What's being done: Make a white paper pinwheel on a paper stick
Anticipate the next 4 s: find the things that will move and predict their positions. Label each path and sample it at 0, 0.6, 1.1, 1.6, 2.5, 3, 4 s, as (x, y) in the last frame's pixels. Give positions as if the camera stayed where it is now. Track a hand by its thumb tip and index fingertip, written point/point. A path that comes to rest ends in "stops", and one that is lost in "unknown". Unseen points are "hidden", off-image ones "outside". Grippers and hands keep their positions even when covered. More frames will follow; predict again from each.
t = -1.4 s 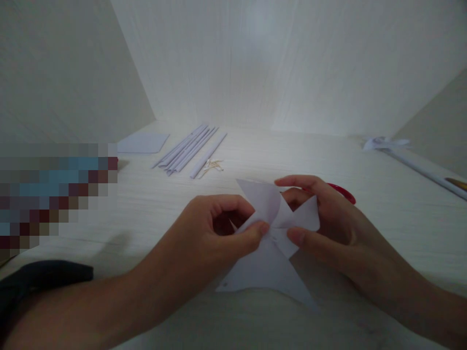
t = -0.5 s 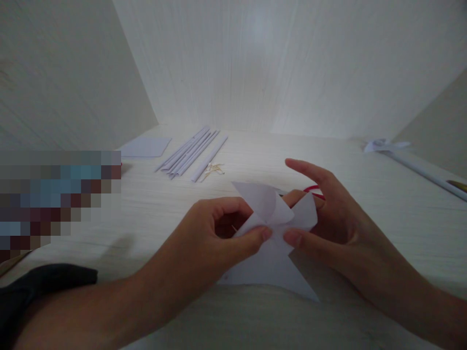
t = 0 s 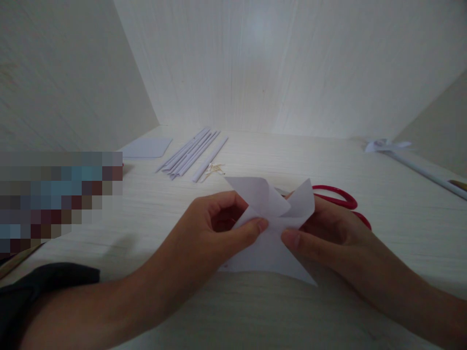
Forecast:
white paper pinwheel head: (273, 227) (275, 228) (276, 233) stops
left hand: (273, 220)/(270, 221) (277, 223)/(273, 223) (280, 228)/(287, 218) (283, 233)/(295, 220) (285, 231)/(294, 221) (285, 231)/(290, 225) (278, 227)/(288, 223)
right hand: (273, 231)/(263, 206) (271, 231)/(259, 217) (267, 242)/(266, 224) (267, 236)/(265, 225) (267, 232)/(269, 232) (266, 236)/(270, 233) (269, 238)/(273, 231)

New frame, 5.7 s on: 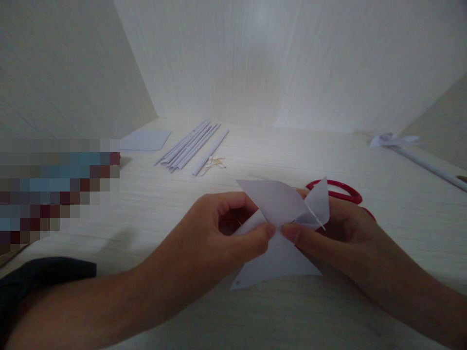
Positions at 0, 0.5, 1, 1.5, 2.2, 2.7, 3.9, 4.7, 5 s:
white paper pinwheel head: (279, 229) (279, 232) (279, 231) (279, 233) (279, 237) stops
left hand: (281, 225)/(295, 222) (282, 223)/(293, 211) (280, 224)/(287, 218) (275, 234)/(298, 217) (281, 230)/(296, 221) (281, 239)/(282, 243) (280, 236)/(274, 247) (279, 236)/(280, 238) (275, 235)/(270, 247)

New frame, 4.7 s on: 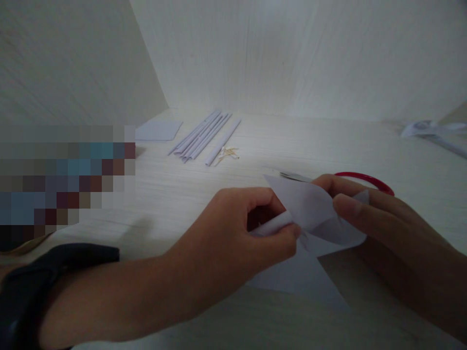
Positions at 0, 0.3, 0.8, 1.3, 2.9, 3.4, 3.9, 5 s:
white paper pinwheel head: (305, 235) (305, 235) (305, 236) (304, 233) (300, 217) (303, 215) (300, 214) (318, 228)
left hand: (304, 230)/(305, 233) (300, 229)/(293, 241) (300, 231)/(291, 241) (303, 228)/(297, 239) (303, 208)/(306, 206) (306, 216)/(322, 196) (274, 154)/(298, 191) (309, 200)/(291, 209)

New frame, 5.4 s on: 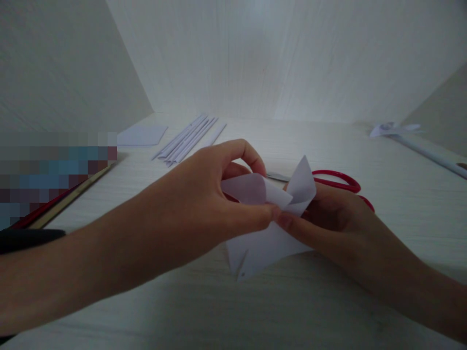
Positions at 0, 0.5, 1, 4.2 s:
left hand: (259, 201)/(266, 192) (270, 189)/(289, 202) (256, 206)/(268, 205) (249, 194)/(276, 188)

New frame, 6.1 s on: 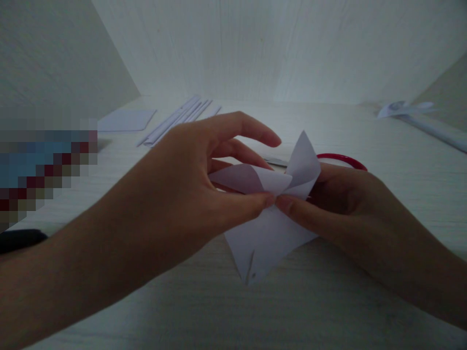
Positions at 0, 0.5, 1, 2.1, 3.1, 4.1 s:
right hand: (270, 209)/(257, 195) (273, 197)/(265, 188) (271, 195)/(263, 185) (269, 204)/(258, 196) (265, 206)/(255, 188) (265, 206)/(257, 197)

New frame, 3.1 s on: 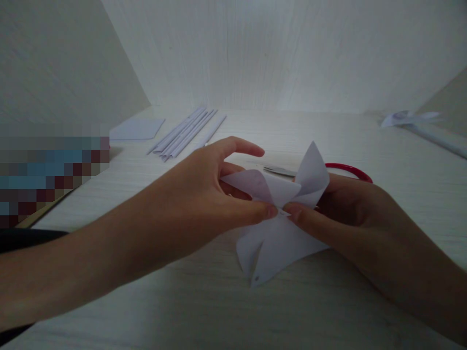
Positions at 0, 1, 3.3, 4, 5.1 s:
white paper pinwheel head: (280, 212) (278, 211) (270, 204) (269, 200) (274, 199)
left hand: (262, 202)/(267, 159) (259, 205)/(270, 164) (265, 198)/(259, 169) (264, 202)/(260, 172) (279, 205)/(271, 174)
right hand: (274, 214)/(264, 196) (274, 214)/(266, 206) (312, 299)/(305, 275) unknown

